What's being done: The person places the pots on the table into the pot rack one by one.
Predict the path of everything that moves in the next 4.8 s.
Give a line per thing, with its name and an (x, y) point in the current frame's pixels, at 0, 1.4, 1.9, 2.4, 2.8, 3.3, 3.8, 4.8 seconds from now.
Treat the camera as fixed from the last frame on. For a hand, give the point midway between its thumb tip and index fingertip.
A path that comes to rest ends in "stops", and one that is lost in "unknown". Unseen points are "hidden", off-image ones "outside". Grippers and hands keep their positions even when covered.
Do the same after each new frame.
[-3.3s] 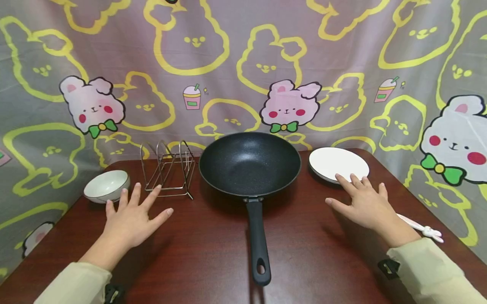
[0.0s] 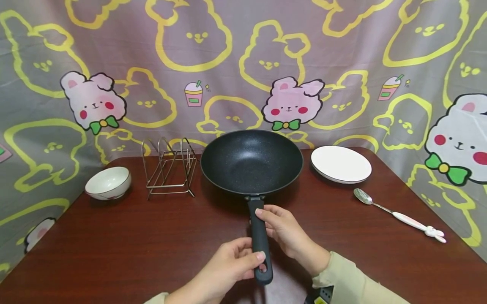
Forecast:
black wok with long handle: (252, 165) (252, 165) (253, 165) (255, 157) (255, 149) (254, 142) (247, 136) (238, 116)
left hand: (265, 249) (265, 251) (264, 250) (262, 247) (263, 244) (264, 246) (257, 238) (254, 234)
right hand: (256, 212) (251, 212) (252, 212) (255, 207) (254, 200) (249, 192) (242, 187) (229, 186)

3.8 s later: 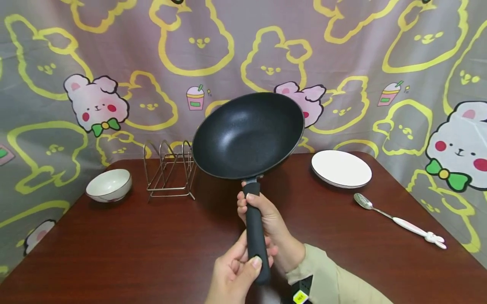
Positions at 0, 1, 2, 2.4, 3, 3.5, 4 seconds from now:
black wok with long handle: (249, 139) (240, 119) (228, 100) (217, 96) (171, 92) (146, 87) (127, 87)
left hand: (259, 242) (255, 238) (237, 242) (222, 246) (196, 248) (179, 245) (165, 243)
right hand: (243, 190) (230, 189) (211, 185) (198, 188) (172, 195) (158, 192) (144, 190)

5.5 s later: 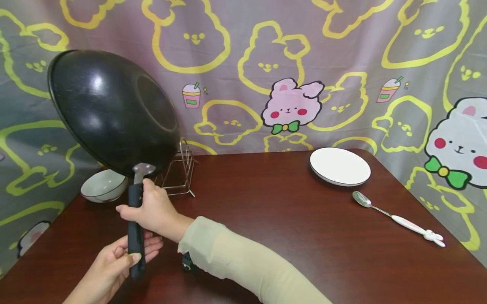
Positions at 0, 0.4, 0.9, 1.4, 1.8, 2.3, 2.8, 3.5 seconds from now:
black wok with long handle: (117, 117) (122, 122) (130, 131) (130, 135) stops
left hand: (145, 246) (144, 245) (143, 248) (142, 249) (142, 246) (142, 246) (141, 222) (220, 197)
right hand: (127, 202) (127, 203) (128, 206) (127, 207) (131, 209) (132, 208) (180, 188) (277, 187)

